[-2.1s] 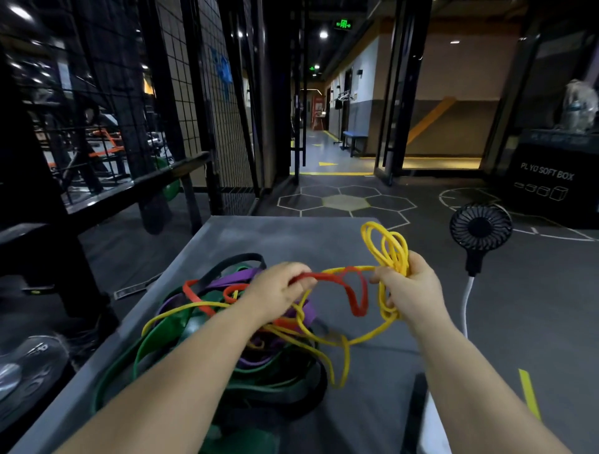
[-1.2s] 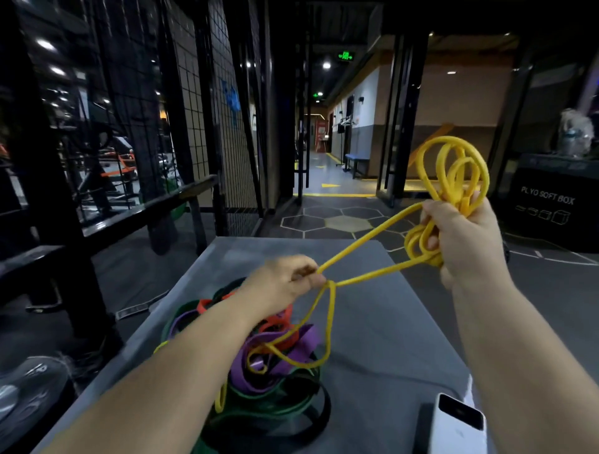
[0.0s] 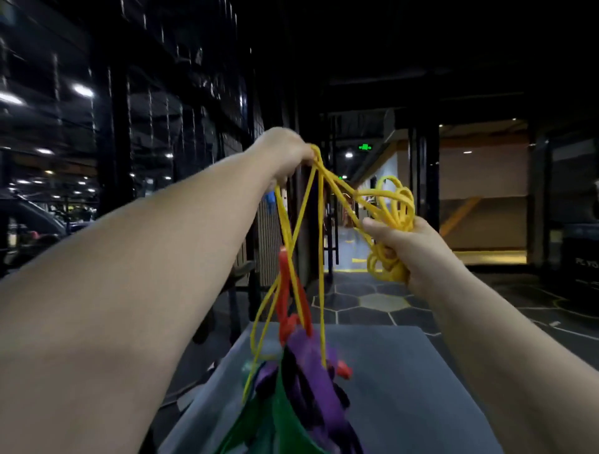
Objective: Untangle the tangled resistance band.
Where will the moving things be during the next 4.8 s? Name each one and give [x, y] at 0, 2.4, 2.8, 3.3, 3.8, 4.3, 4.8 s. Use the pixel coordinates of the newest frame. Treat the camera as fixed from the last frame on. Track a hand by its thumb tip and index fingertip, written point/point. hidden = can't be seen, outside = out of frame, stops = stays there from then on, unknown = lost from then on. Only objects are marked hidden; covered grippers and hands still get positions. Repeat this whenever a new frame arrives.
yellow resistance band: [386, 220] [384, 223] [371, 277] [385, 309] [396, 342] [407, 311] [402, 406]
red resistance band: [290, 304] [283, 341] [292, 413] [292, 413] [303, 395] [356, 430] [315, 440]
tangled bunch of green, purple and black bands: [295, 398] [282, 417] outside outside [285, 441] [275, 448] outside
left hand: [312, 153]/[312, 164] [247, 256]/[255, 266] [292, 367]/[277, 330] [331, 451]/[311, 377] [289, 376]/[302, 358] [235, 393]/[252, 364] [308, 427]/[308, 419]
right hand: [359, 218]/[371, 225] [376, 203]/[381, 203] [364, 259]/[363, 261] [373, 295]/[382, 293] [380, 317]/[400, 328] [389, 288]/[407, 286] [382, 394]/[400, 394]

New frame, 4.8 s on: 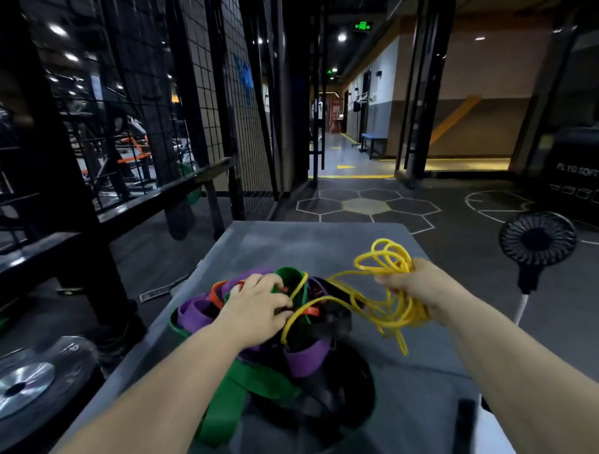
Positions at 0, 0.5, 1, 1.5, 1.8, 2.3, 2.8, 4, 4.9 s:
yellow resistance band: [391, 290] [372, 314] [342, 326] [363, 346] [373, 336] [424, 314] [416, 316] [446, 268] [456, 152]
red resistance band: [304, 310] [304, 310] [309, 356] [223, 306] [223, 306] [223, 306] [223, 306] [319, 303] [304, 311]
tangled bunch of green, purple and black bands: [276, 346] [265, 363] [265, 363] [265, 363] [274, 368] [274, 348] [279, 345] [268, 330] [289, 363]
left hand: [295, 311]/[294, 304] [307, 344]/[314, 326] [325, 367]/[307, 336] [311, 372]/[337, 357] [310, 359]/[336, 343] [275, 261]/[275, 247] [349, 342]/[369, 325] [267, 240]/[239, 193] [254, 213]/[258, 229]
right hand: [372, 281]/[390, 280] [348, 334]/[359, 315] [319, 355]/[356, 330] [339, 365]/[355, 339] [353, 349]/[360, 326] [416, 309]/[426, 298] [407, 311]/[420, 306] [437, 249]/[454, 240] [477, 92]/[505, 75]

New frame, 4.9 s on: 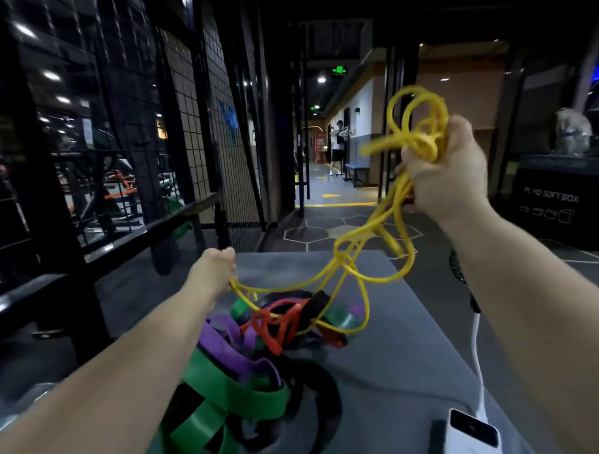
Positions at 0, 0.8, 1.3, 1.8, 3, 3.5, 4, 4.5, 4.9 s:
yellow resistance band: [398, 192] [422, 127] [451, 152] [538, 283] outside [423, 453] [451, 440] outside outside
left hand: [232, 248]/[236, 262] [308, 273]/[302, 275] [465, 348]/[442, 309] [359, 280]/[361, 324] [375, 406]/[380, 431] [406, 447]/[405, 429] outside/[375, 451] [317, 405]/[321, 418] outside

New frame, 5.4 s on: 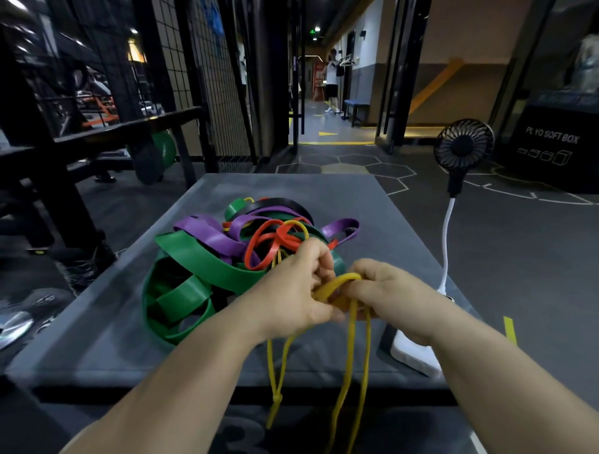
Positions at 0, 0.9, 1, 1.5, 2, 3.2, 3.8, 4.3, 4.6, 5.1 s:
yellow resistance band: [344, 304] [419, 250] [426, 246] [393, 206] [412, 246] [458, 253] [410, 288] [392, 297] [363, 302] [385, 302]
red resistance band: [273, 240] [273, 240] [273, 240] [290, 169] [327, 244] [290, 177] [307, 251] [306, 266] [293, 261] [307, 256]
tangled bunch of green, purple and black bands: [225, 262] [225, 262] [225, 262] [244, 269] [264, 291] [244, 265] [249, 290] [235, 284] [238, 289] [226, 280]
left hand: [344, 314]/[334, 269] [323, 244]/[326, 236] [321, 234]/[328, 235] [308, 60]/[309, 62] [331, 196]/[330, 197] [254, 154]/[257, 153] [303, 215]/[289, 228] [287, 260]/[270, 266] [250, 244]/[236, 253] [281, 271]/[309, 274]
right hand: [334, 288]/[341, 294] [411, 218]/[440, 228] [428, 206]/[458, 215] [403, 188]/[407, 206] [418, 179]/[402, 212] [480, 216]/[455, 196] [380, 230]/[380, 235] [368, 237]/[365, 226] [332, 244]/[331, 227] [369, 213]/[362, 215]

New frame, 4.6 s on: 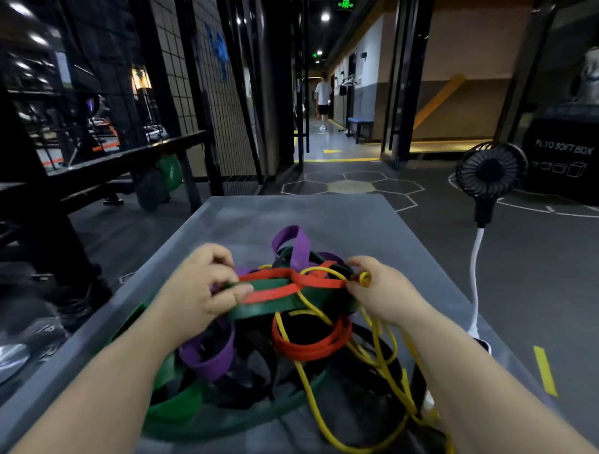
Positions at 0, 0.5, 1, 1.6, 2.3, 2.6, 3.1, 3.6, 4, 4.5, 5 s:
yellow resistance band: [384, 351] [412, 356] [443, 338] [403, 310] [325, 409] [335, 344] [431, 253] [476, 264] [503, 260] [493, 278] [482, 307]
red resistance band: [301, 304] [318, 299] [314, 289] [258, 268] [302, 276] [302, 219] [305, 167] [342, 241] [342, 241] [297, 202] [338, 282]
tangled bunch of green, purple and black bands: [239, 342] [226, 330] [226, 330] [231, 345] [224, 353] [204, 318] [260, 267] [304, 292] [304, 292] [261, 255] [260, 306]
left hand: [253, 290]/[236, 299] [288, 321]/[321, 322] [306, 315]/[298, 298] [171, 243]/[183, 240] [256, 260]/[251, 244] [274, 190]/[278, 177] [268, 113]/[248, 86] [348, 287]/[342, 257] [306, 288]/[294, 252] [225, 138]/[237, 124] [338, 274]/[327, 250]
right hand: [345, 282]/[343, 261] [386, 248]/[378, 251] [401, 267]/[420, 279] [397, 239]/[390, 256] [255, 358]/[291, 322] [296, 277]/[299, 284] [432, 192]/[425, 205] [487, 167]/[476, 176] [552, 162]/[544, 169] [533, 183]/[524, 191] [482, 210]/[475, 224]

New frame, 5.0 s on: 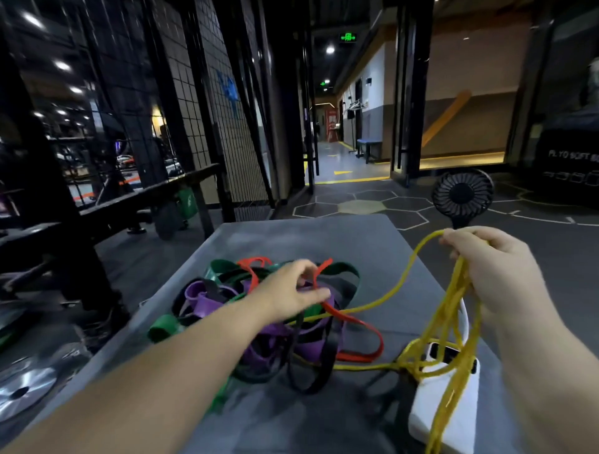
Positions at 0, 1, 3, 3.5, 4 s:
yellow resistance band: [449, 318] [370, 393] [367, 327] [391, 329] [414, 330]
red resistance band: [328, 300] [310, 333] stops
tangled bunch of green, purple and black bands: [257, 323] [226, 328] [215, 342] stops
left hand: [327, 292]/[318, 270] [198, 297]/[174, 281] [259, 309]/[241, 290] [296, 364]/[281, 284] [265, 323]/[263, 296]
right hand: [443, 230]/[440, 242] [344, 329]/[330, 324] [345, 266]/[358, 273] unknown

